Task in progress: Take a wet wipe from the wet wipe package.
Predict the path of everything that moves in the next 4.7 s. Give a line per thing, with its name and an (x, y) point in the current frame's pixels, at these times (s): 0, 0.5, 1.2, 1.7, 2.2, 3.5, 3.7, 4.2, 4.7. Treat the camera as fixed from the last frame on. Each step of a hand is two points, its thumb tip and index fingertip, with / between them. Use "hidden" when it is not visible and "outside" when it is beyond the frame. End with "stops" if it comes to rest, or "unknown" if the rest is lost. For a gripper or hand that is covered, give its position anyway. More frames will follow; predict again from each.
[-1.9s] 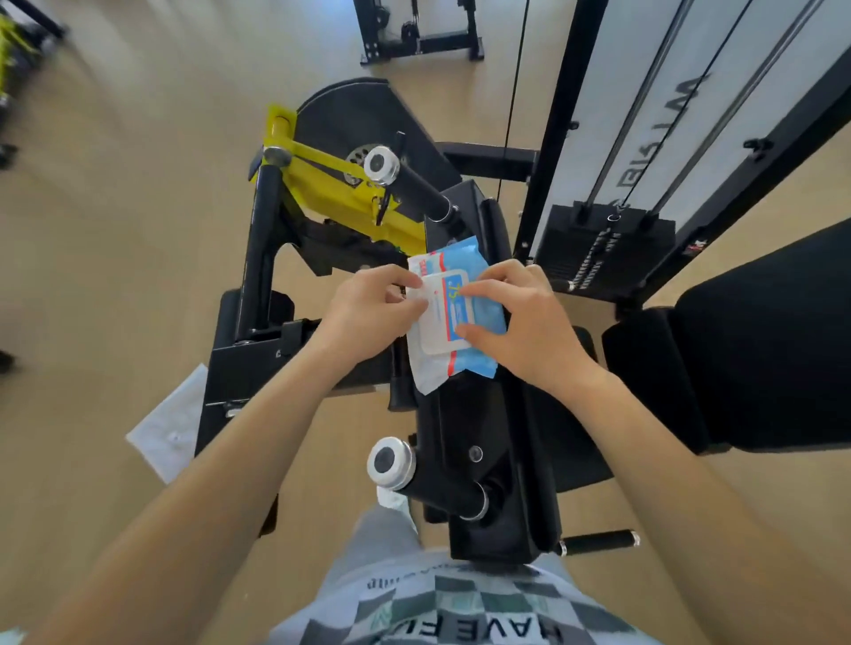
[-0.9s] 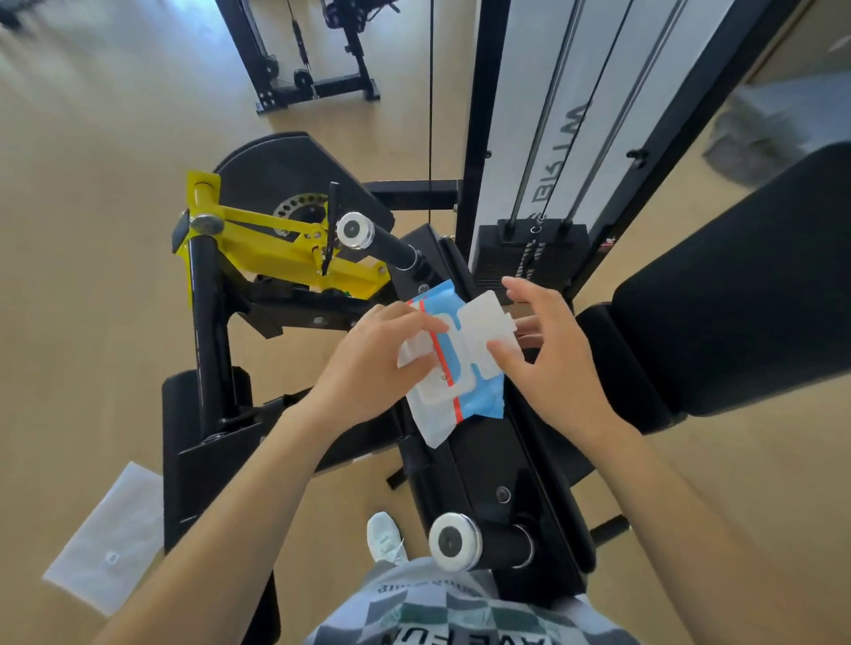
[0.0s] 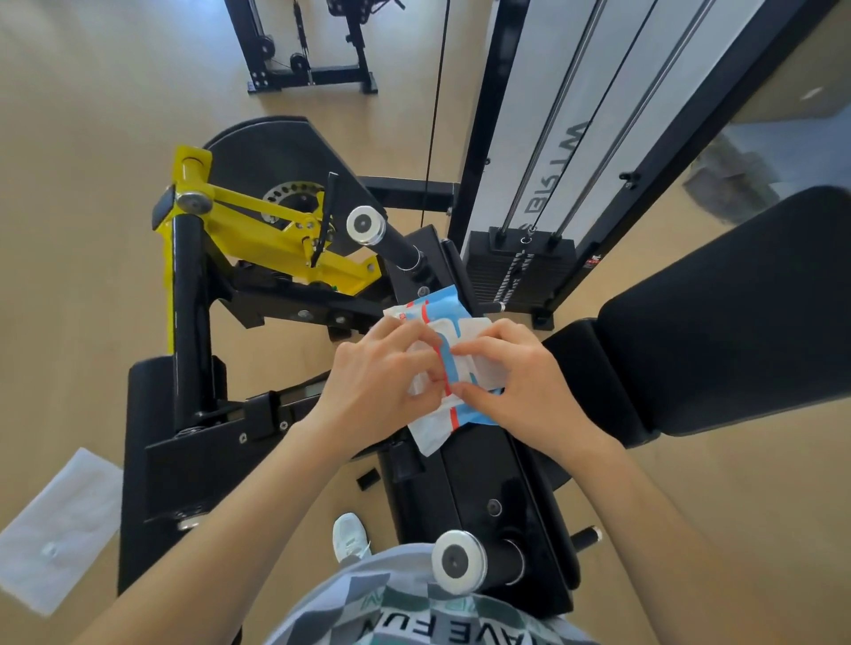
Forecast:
white wet wipe: hidden hidden hidden hidden (452, 337) (456, 357) (470, 338) (540, 245) (520, 303)
left hand: (447, 382)/(434, 379) (406, 316)/(399, 313) (406, 318)/(397, 315) (404, 318)/(397, 316) (403, 318)/(398, 316) (448, 380)/(429, 340) (448, 378)/(430, 336) (445, 375)/(431, 340) (446, 401)/(446, 380)
right hand: (449, 385)/(453, 345) (447, 370)/(442, 355) (437, 343)/(442, 347) (432, 355)/(440, 349) (446, 324)/(460, 300) (451, 357)/(447, 350) (475, 317)/(469, 314) (594, 212)/(595, 204) (523, 316)/(528, 285)

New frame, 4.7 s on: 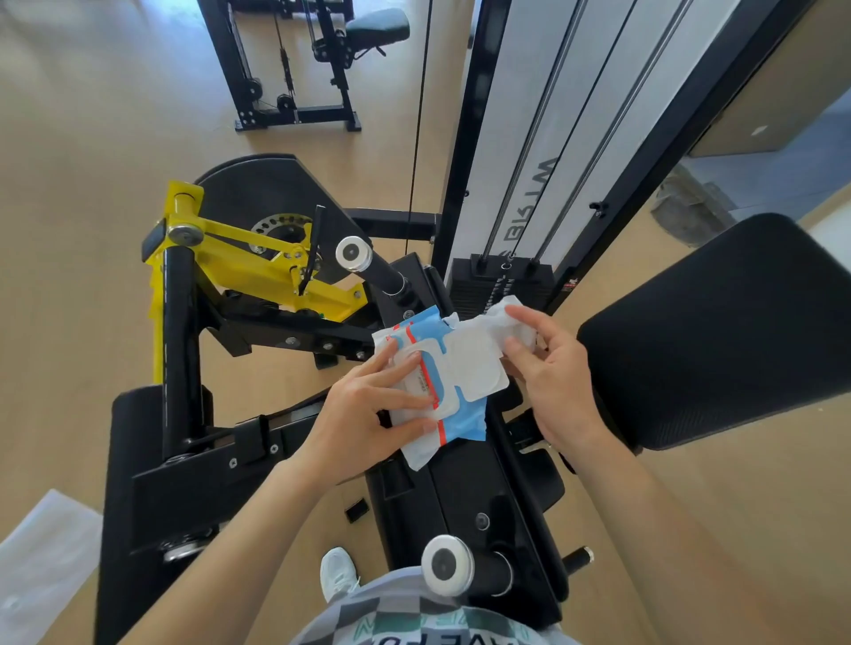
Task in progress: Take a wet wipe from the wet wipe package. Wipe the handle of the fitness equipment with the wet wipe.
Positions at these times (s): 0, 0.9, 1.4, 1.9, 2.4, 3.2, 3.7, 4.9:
white wet wipe: (500, 323) (460, 327) (437, 341) (402, 340) (387, 291) (357, 269) (384, 286) (387, 291)
left hand: (433, 418)/(434, 398) (428, 397)/(414, 368) (435, 361)/(429, 319) (377, 344)/(368, 348) (350, 283)/(355, 284) (360, 276)/(345, 245) (387, 289)/(383, 276) (382, 292)/(385, 285)
right hand: (503, 335)/(507, 306) (460, 350)/(454, 313) (453, 339)/(439, 321) (458, 298)/(458, 291) (402, 263)/(405, 260) (375, 271)/(364, 236) (403, 285)/(388, 263) (406, 292)/(389, 264)

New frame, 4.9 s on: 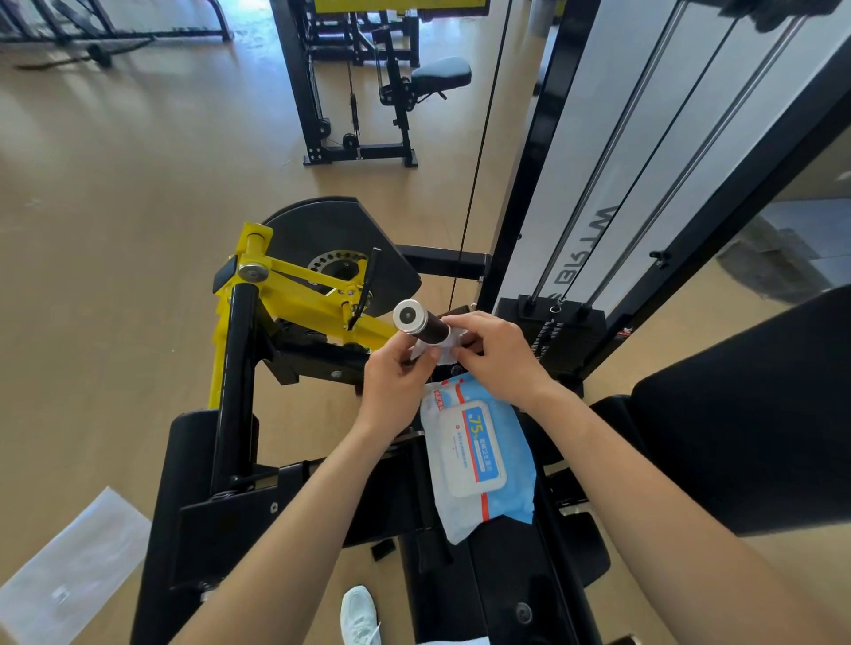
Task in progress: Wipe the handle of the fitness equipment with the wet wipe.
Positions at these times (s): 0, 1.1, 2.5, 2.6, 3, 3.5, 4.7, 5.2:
white wet wipe: (437, 346) (390, 303) (430, 349) (443, 339) (463, 460) (481, 503) outside outside
left hand: (433, 348)/(435, 341) (397, 305)/(402, 289) (429, 374)/(427, 338) (419, 384)/(420, 349) (452, 457)/(451, 398) (460, 480)/(462, 476) outside outside
right hand: (456, 348)/(440, 319) (423, 290)/(411, 281) (453, 341)/(448, 333) (455, 349)/(452, 343) (474, 435)/(480, 436) (505, 449)/(528, 450) outside/(520, 643) outside

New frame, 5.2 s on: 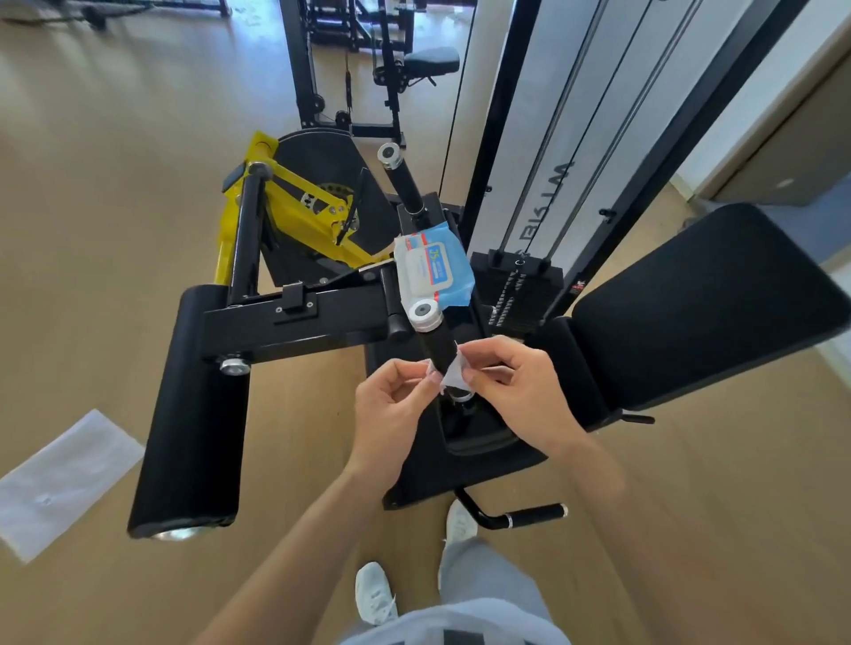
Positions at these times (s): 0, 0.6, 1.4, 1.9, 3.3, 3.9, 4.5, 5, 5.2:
white wet wipe: (453, 375) (445, 357) (425, 327) (431, 325) (440, 356) (459, 385) (434, 343) (474, 411) (505, 432)
left hand: (439, 374)/(436, 376) (429, 355)/(421, 353) (408, 325)/(399, 310) (417, 341)/(416, 326) (432, 358)/(425, 353) (460, 397)/(442, 385) (425, 341)/(409, 334) (460, 410)/(455, 416) (473, 417)/(473, 418)
right hand: (466, 371)/(456, 350) (456, 357)/(449, 329) (440, 331)/(438, 303) (448, 340)/(444, 322) (453, 353)/(454, 325) (469, 390)/(467, 362) (443, 338)/(441, 303) (491, 409)/(489, 402) (529, 432)/(538, 436)

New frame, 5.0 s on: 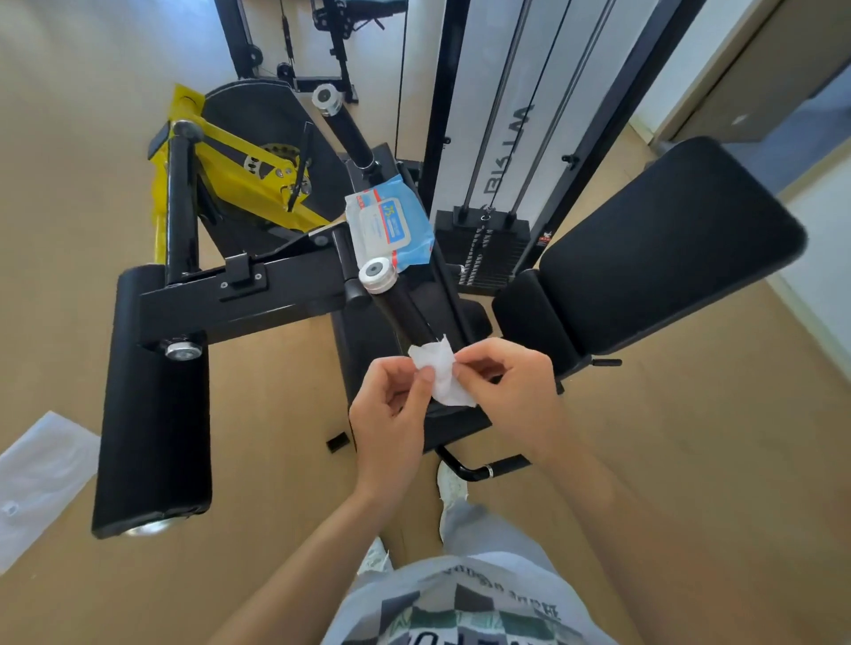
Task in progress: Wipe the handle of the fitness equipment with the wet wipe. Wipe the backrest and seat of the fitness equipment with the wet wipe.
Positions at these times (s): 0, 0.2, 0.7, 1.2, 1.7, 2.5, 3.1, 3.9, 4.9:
white wet wipe: (440, 371) (473, 389) (514, 347) (487, 343) (475, 340) (473, 318) (442, 241) (426, 215) (420, 198)
left hand: (425, 371)/(421, 378) (439, 377)/(439, 378) (482, 351)/(492, 344) (470, 363)/(472, 353) (470, 374)/(462, 343) (463, 354)/(447, 337) (461, 354)/(444, 341) (466, 336)/(444, 320) (451, 313)/(425, 297)
right hand: (458, 367)/(455, 360) (497, 386)/(506, 389) (520, 339)/(518, 339) (478, 334)/(467, 312) (467, 358)/(461, 313) (471, 354)/(453, 298) (445, 269)/(418, 227) (433, 242)/(410, 199) (418, 214)/(404, 173)

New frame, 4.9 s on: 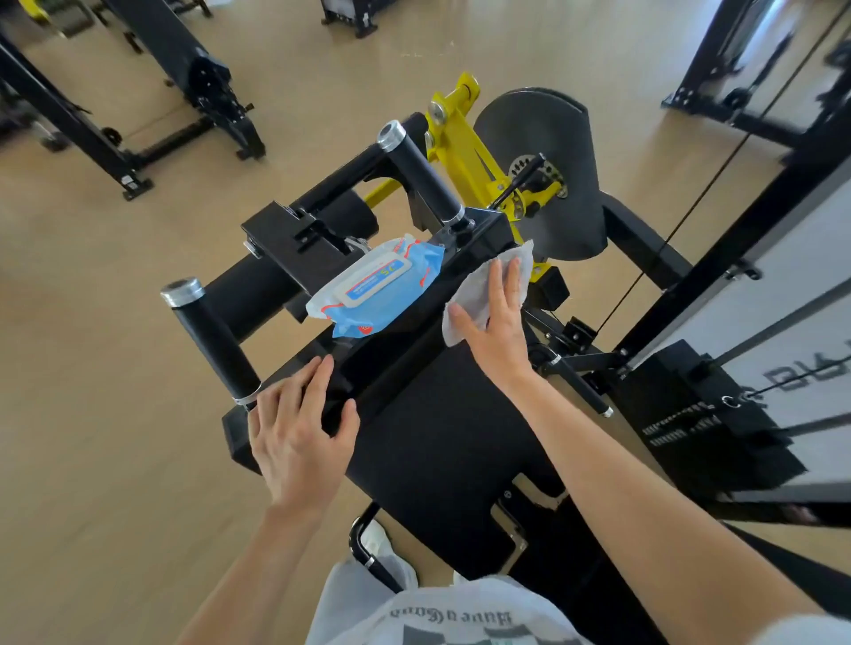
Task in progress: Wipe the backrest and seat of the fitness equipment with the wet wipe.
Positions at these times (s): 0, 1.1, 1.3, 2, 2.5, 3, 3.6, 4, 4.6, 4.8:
white wet wipe: (483, 291) (443, 328) (411, 364) (341, 463) (331, 447) (308, 460) (287, 495) (305, 498) (253, 471) (261, 480)
left hand: (336, 399)/(315, 362) (327, 413)/(311, 372) (300, 426)/(299, 397) (347, 465)/(333, 439) (273, 457)/(289, 453) (289, 484)/(279, 475) (251, 509)/(262, 497) (280, 514)/(286, 506) (243, 449)/(238, 445) (256, 468)/(255, 466)
right hand: (453, 302)/(498, 257) (411, 346)/(459, 294) (374, 385)/(435, 327) (350, 448)/(341, 427) (362, 417)/(355, 412) (330, 452)/(320, 436) (321, 481)/(307, 481) (325, 484)/(316, 477) (256, 489)/(260, 484) (252, 495)/(260, 484)

